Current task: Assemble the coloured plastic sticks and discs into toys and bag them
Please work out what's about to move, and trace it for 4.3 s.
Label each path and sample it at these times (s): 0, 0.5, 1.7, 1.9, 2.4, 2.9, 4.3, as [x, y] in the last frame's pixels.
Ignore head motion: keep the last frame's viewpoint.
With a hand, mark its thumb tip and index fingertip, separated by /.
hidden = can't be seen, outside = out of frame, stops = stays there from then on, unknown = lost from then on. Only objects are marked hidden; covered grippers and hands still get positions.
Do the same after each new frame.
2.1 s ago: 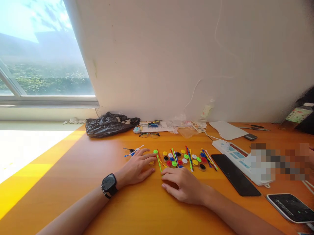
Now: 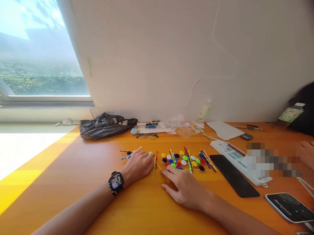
yellow plastic arrow stick: [158, 166] [165, 182] [159, 202] [159, 199] [159, 198] [164, 175] [158, 169]
yellow plastic disc: hidden hidden hidden hidden hidden [151, 156] [160, 166]
left hand: [153, 159]/[150, 164] [159, 177]/[151, 173] [155, 168]/[153, 169] [152, 164]/[150, 163] [151, 158]/[150, 161] [155, 158]/[156, 159] [165, 171]/[167, 166]
right hand: [166, 185]/[163, 179] [169, 180]/[167, 185] [164, 196]/[163, 199] [164, 195]/[164, 199] [165, 196]/[164, 200] [168, 178]/[163, 177] [168, 170]/[166, 171]

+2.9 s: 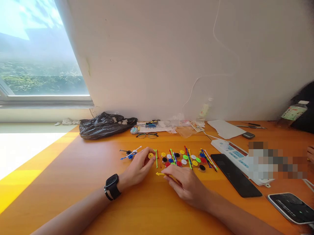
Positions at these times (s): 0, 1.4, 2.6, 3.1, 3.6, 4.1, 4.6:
yellow plastic arrow stick: [163, 175] [157, 168] [162, 175] [161, 164] [150, 143] [137, 138] hidden
yellow plastic disc: [151, 155] [160, 166] [164, 170] [160, 161] [149, 145] [135, 140] hidden
left hand: [154, 157]/[156, 158] [165, 170]/[167, 165] [165, 169]/[167, 166] [161, 160]/[161, 158] [147, 145]/[147, 142] [137, 135]/[138, 138] [146, 149]/[146, 153]
right hand: [168, 177]/[162, 177] [168, 169]/[166, 171] [171, 166]/[168, 169] [172, 168]/[168, 164] [167, 181]/[179, 197] [166, 181]/[177, 198] [166, 182]/[176, 198]

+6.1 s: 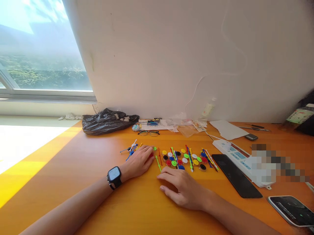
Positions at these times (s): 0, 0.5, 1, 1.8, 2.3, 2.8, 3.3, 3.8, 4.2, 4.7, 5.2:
green plastic arrow stick: [158, 164] [159, 166] [161, 167] [155, 184] [158, 171] [159, 169] [161, 167] [158, 168] [163, 165] [164, 162] [156, 151]
green plastic disc: [155, 148] [156, 153] [156, 157] [159, 159] [163, 168] [163, 166] [162, 167] [161, 166] [162, 164] [162, 159] [157, 152]
left hand: [153, 157]/[155, 158] [150, 156]/[156, 157] [156, 160]/[157, 159] [162, 160]/[165, 159] [167, 175]/[172, 167] [163, 173]/[171, 165] [161, 170]/[169, 166] [160, 169]/[167, 166] [161, 167]/[169, 163] [163, 161]/[163, 159] [158, 152]/[157, 150]
right hand: [164, 188]/[159, 183] [165, 181]/[165, 187] [167, 181]/[164, 184] [166, 182]/[160, 185] [170, 172]/[169, 175] [172, 172]/[170, 177] [169, 171]/[168, 172] [169, 169]/[167, 170] [171, 165]/[168, 166] [173, 165]/[172, 150] [176, 178]/[183, 187]

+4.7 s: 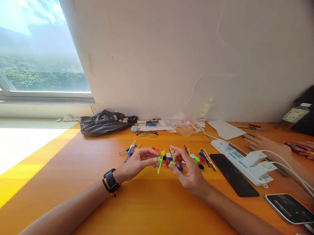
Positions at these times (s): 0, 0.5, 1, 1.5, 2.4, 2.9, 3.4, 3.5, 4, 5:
green plastic arrow stick: [160, 163] [153, 152] [140, 137] [123, 136] [133, 157] stops
green plastic disc: [160, 160] [155, 152] [141, 136] [125, 136] hidden hidden hidden hidden [134, 158] [134, 158]
red plastic arrow stick: [158, 153] [158, 153] [158, 153] [158, 153] [158, 153] [159, 156] [177, 206] [178, 210] [172, 193] [163, 163]
red plastic disc: [153, 149] [153, 149] [153, 149] [153, 149] [153, 149] [154, 149] [154, 160] [153, 160] [161, 165] [158, 164]
left hand: [161, 161]/[162, 160] [156, 153]/[155, 151] [141, 136]/[141, 135] [129, 131]/[129, 133] [140, 154]/[148, 146] [154, 164]/[160, 154] [154, 161]/[155, 165] [154, 162]/[156, 166] [166, 170]/[167, 166] [155, 158]/[161, 162]
right hand: [171, 165]/[170, 150] [174, 178]/[181, 187] [167, 179]/[177, 190] [166, 177]/[176, 191] [164, 183]/[163, 181] [164, 186]/[159, 176] [165, 184]/[165, 184] [165, 183]/[167, 185] [166, 192]/[167, 194] [169, 168]/[164, 167]

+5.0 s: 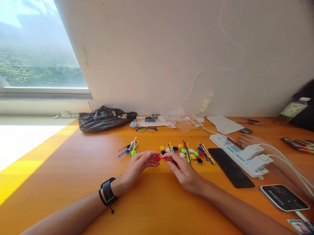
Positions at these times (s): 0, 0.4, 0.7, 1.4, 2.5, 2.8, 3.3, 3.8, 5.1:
red plastic arrow stick: [162, 157] [163, 162] [156, 168] [155, 172] [155, 152] [146, 141] [127, 129] [148, 152] [148, 155]
red plastic disc: [157, 158] [160, 162] [159, 164] [159, 168] [154, 152] [144, 139] [129, 129] [147, 152] [147, 156]
left hand: [155, 152]/[161, 157] [160, 164]/[164, 161] [162, 169]/[165, 164] [158, 173]/[164, 169] [153, 154]/[153, 154] [143, 141]/[142, 140] [132, 134]/[130, 135] [147, 155]/[146, 155] [190, 163]/[183, 148]
right hand: [168, 162]/[163, 162] [165, 166]/[164, 169] [165, 168]/[164, 171] [165, 170]/[162, 173] [188, 140]/[170, 148] [182, 143]/[169, 153] [178, 149]/[168, 159] [170, 154]/[171, 152] [195, 154]/[191, 142]

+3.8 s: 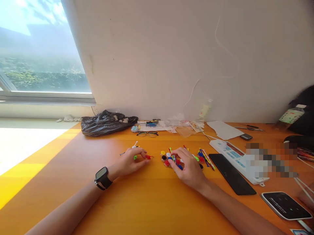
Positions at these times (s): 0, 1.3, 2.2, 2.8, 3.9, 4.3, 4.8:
red plastic arrow stick: [148, 157] [149, 160] [149, 160] [149, 160] [149, 160] [145, 154] [148, 146]
red plastic disc: [148, 157] [147, 160] [147, 160] [147, 160] [147, 160] [144, 155] [146, 148]
small clear plastic bag: [185, 131] [185, 131] [185, 131] [185, 131] [185, 131] [186, 131] [182, 125]
left hand: [148, 160]/[146, 160] [190, 168]/[183, 153] [192, 162]/[188, 152] [192, 157]/[187, 150] [144, 152]/[153, 145] [147, 159]/[143, 157] [149, 150]/[147, 150]
right hand: [171, 159]/[171, 157] [195, 159]/[191, 147] [195, 167]/[188, 153] [194, 162]/[188, 150] [184, 166]/[175, 159] [179, 133]/[181, 130] [189, 123]/[187, 123]

